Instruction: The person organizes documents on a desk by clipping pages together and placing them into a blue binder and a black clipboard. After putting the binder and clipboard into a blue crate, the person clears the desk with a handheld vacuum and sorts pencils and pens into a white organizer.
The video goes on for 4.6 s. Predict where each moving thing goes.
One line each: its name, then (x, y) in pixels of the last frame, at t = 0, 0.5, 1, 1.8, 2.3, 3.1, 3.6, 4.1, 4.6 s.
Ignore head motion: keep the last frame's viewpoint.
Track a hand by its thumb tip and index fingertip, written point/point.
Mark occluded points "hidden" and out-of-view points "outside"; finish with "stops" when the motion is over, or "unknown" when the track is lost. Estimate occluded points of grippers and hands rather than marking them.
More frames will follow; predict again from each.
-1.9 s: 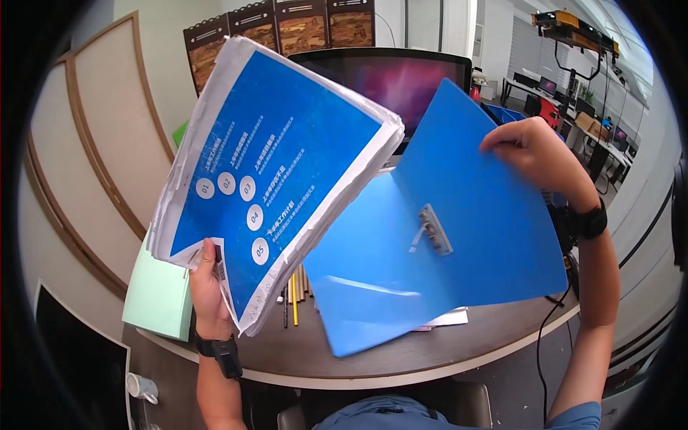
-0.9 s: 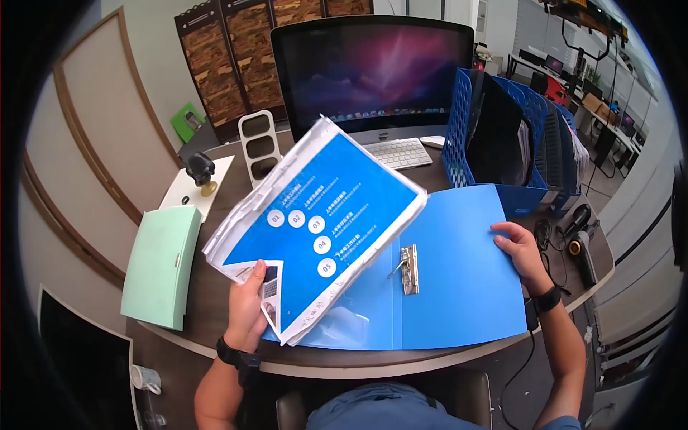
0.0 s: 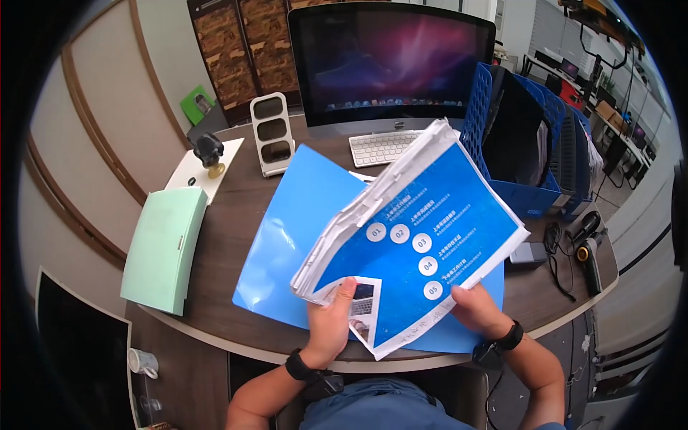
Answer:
blue clip binder: (323, 231) (323, 231) (323, 231) (357, 253) (352, 223) (350, 223) (355, 226) (356, 223) (351, 242)
paper stack with blue printed cover: (414, 242) (454, 272) (442, 278) (434, 280) (431, 284) (426, 284) stops
left hand: (350, 282)/(351, 276) (369, 318)/(364, 289) (378, 264)/(378, 254) (387, 227)/(383, 228) (399, 225)/(395, 231) (392, 266)/(398, 230) (395, 271)/(406, 224) (376, 243)/(382, 247) (366, 283)/(376, 244)
right hand: (444, 295)/(434, 269) (485, 282)/(480, 268) (473, 288)/(469, 285) (466, 287)/(461, 279) (461, 290)/(454, 280) (455, 286)/(449, 279) stops

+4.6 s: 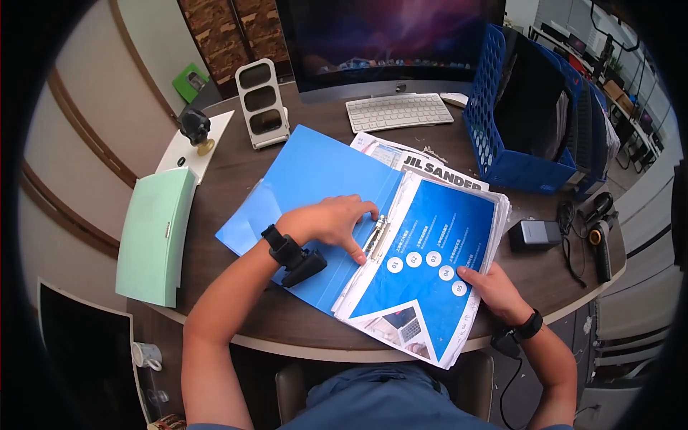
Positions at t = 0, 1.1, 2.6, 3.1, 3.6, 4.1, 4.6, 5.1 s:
blue clip binder: (342, 220) (336, 224) (331, 229) (332, 225) (327, 221) (319, 223) (429, 269) (434, 258)
left hand: (361, 266)/(373, 220) (362, 268)/(368, 220) (364, 266)/(369, 221) (360, 261)/(366, 221) (198, 159)/(213, 161) (197, 155)/(236, 157) (375, 294)/(373, 258) (373, 260)/(366, 229)
right hand: (460, 269)/(453, 265) (459, 270)/(453, 264) (459, 271)/(453, 267) (459, 271)/(453, 264) (460, 273)/(455, 262) (466, 268)/(461, 258) (504, 245)/(477, 242) (485, 271)/(472, 249)

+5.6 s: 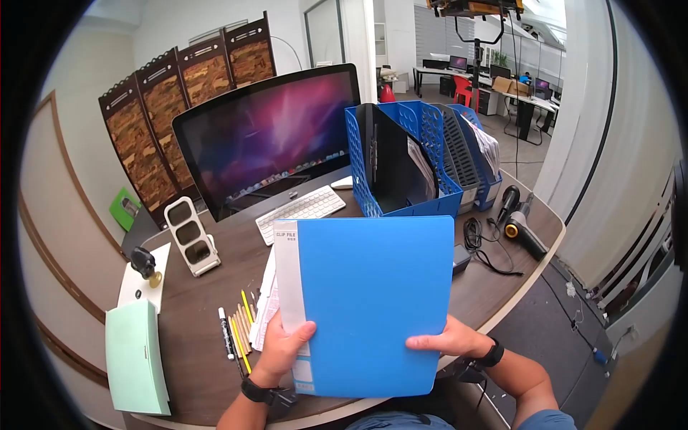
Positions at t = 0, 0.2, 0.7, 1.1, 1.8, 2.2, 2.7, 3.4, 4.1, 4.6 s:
blue clip binder: (365, 304) (390, 287) (518, 113) (459, 121) (438, 141) stops
Jil Sander magazine and paper stack: (267, 301) (267, 301) (267, 301) (267, 301) (267, 301) (267, 301) (305, 304) (308, 303) (288, 266) (254, 311)
left hand: (314, 324)/(309, 303) (329, 323)/(323, 295) (285, 323)/(297, 309) (256, 333)/(269, 323) (246, 338)/(224, 321) (238, 329)/(223, 317) (273, 302)/(256, 288) (301, 318)/(293, 296) (287, 323)/(278, 301) (282, 327)/(275, 301)
right hand: (412, 337)/(398, 313) (440, 319)/(431, 303) (518, 144)/(511, 148) (461, 148)/(458, 148) (404, 293)/(400, 263) (373, 296)/(370, 262) (374, 286)/(376, 263) (369, 295)/(365, 272) (374, 294)/(367, 269) (354, 311)/(342, 284)

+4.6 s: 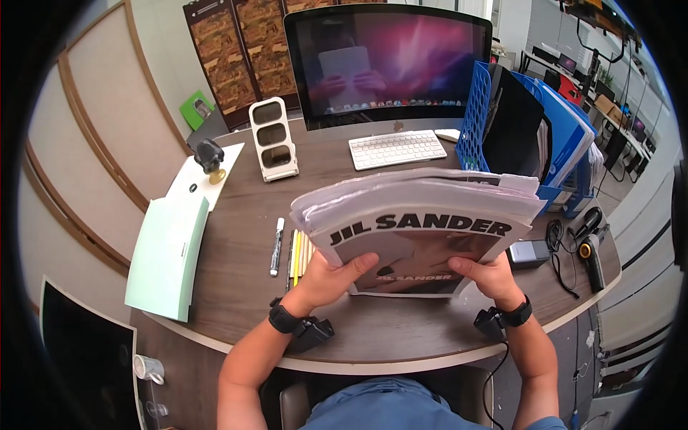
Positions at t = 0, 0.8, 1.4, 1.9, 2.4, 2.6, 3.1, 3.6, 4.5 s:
Jil Sander magazine and paper stack: (414, 236) (423, 280) (404, 241) (462, 208) (421, 263) (401, 260) (397, 253) (314, 229) (284, 196)
black clipboard with gray flap: (512, 124) (512, 124) (512, 124) (512, 124) (512, 124) (512, 124) (512, 124) (515, 126) (409, 302)
left hand: (374, 261)/(374, 230) (337, 294)/(343, 276) (335, 263)/(334, 251) (352, 286)/(352, 257) (375, 290)/(379, 269) (369, 284)/(376, 259) (355, 280)/(357, 256) (294, 269)/(293, 247) (235, 247)/(260, 228)
right hand: (454, 267)/(451, 235) (493, 281)/(494, 265) (489, 276)/(481, 248) (478, 267)/(477, 236) (445, 287)/(445, 267) (443, 293)/(442, 272) (458, 276)/(445, 263) (517, 143)/(522, 146) (451, 242)/(446, 249)

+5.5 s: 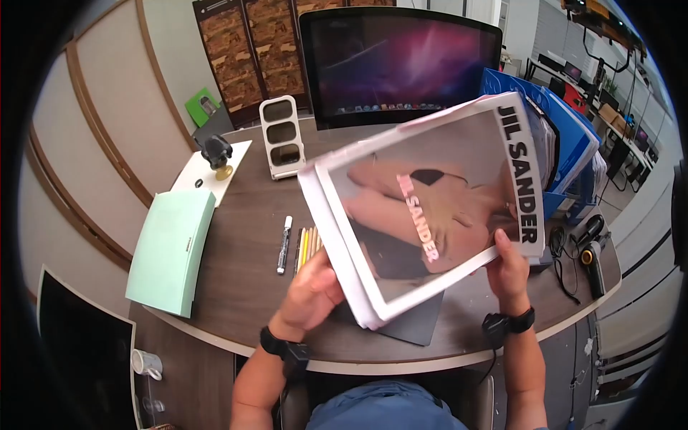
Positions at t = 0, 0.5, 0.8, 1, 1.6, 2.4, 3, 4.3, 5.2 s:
Jil Sander magazine and paper stack: (425, 210) (426, 229) (410, 249) (407, 254) (408, 264) (423, 273) (429, 272) (442, 267) (437, 263)
black clipboard with gray flap: (409, 317) (409, 317) (409, 317) (409, 317) (338, 249) (359, 263) (363, 264) (368, 266) (375, 262)
left hand: (338, 271)/(352, 241) (382, 263)/(388, 264) (387, 311)/(384, 287) (351, 306)/(354, 277) (326, 253)/(329, 245) (362, 272)/(373, 242) (373, 273)/(374, 235) (375, 218)/(372, 236) (377, 229)/(382, 236)
right hand: (498, 237)/(491, 213) (453, 252)/(449, 245) (435, 263)/(432, 261) (433, 267)/(432, 265) (440, 273)/(438, 270) (455, 280)/(453, 276) (461, 278)/(457, 275) (474, 270)/(470, 266) (470, 260)/(466, 260)

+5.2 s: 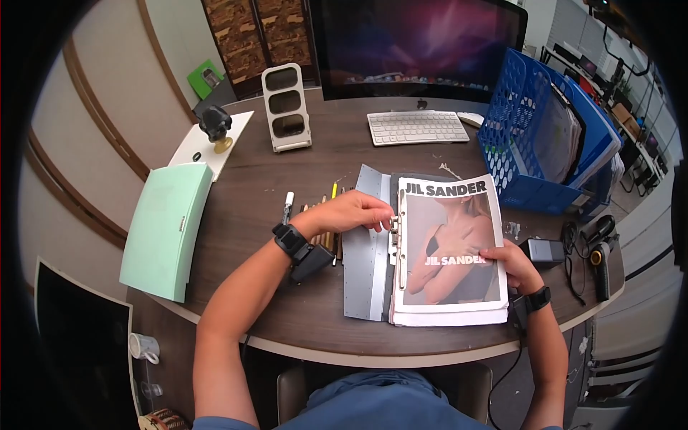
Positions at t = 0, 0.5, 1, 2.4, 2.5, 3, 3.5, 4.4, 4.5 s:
Jil Sander magazine and paper stack: (448, 250) (447, 249) (447, 250) (478, 252) (483, 253) (603, 124) (558, 91) (543, 121) (543, 121)
black clipboard with gray flap: (385, 249) (385, 253) (385, 255) (421, 236) (424, 236) (562, 84) (533, 62) (562, 123) (562, 123)
bunch of pens and pencils: (319, 210) (319, 210) (319, 210) (319, 210) (319, 210) (319, 210) (319, 210) (365, 227) (368, 229)
left hand: (388, 211)/(392, 218) (395, 256)/(394, 240) (396, 263)/(400, 234) (409, 236)/(411, 220) (415, 235)/(417, 223) (378, 215)/(390, 214) (360, 208)/(373, 211) (331, 224)/(303, 201) (348, 229)/(319, 201)
right hand: (484, 250)/(478, 250) (482, 251)/(475, 245) (481, 251)/(476, 247) (513, 248)/(498, 229) (520, 253)/(507, 241) (618, 137)/(612, 143) (569, 101)/(568, 104) (417, 238)/(432, 206) (406, 240)/(421, 206)

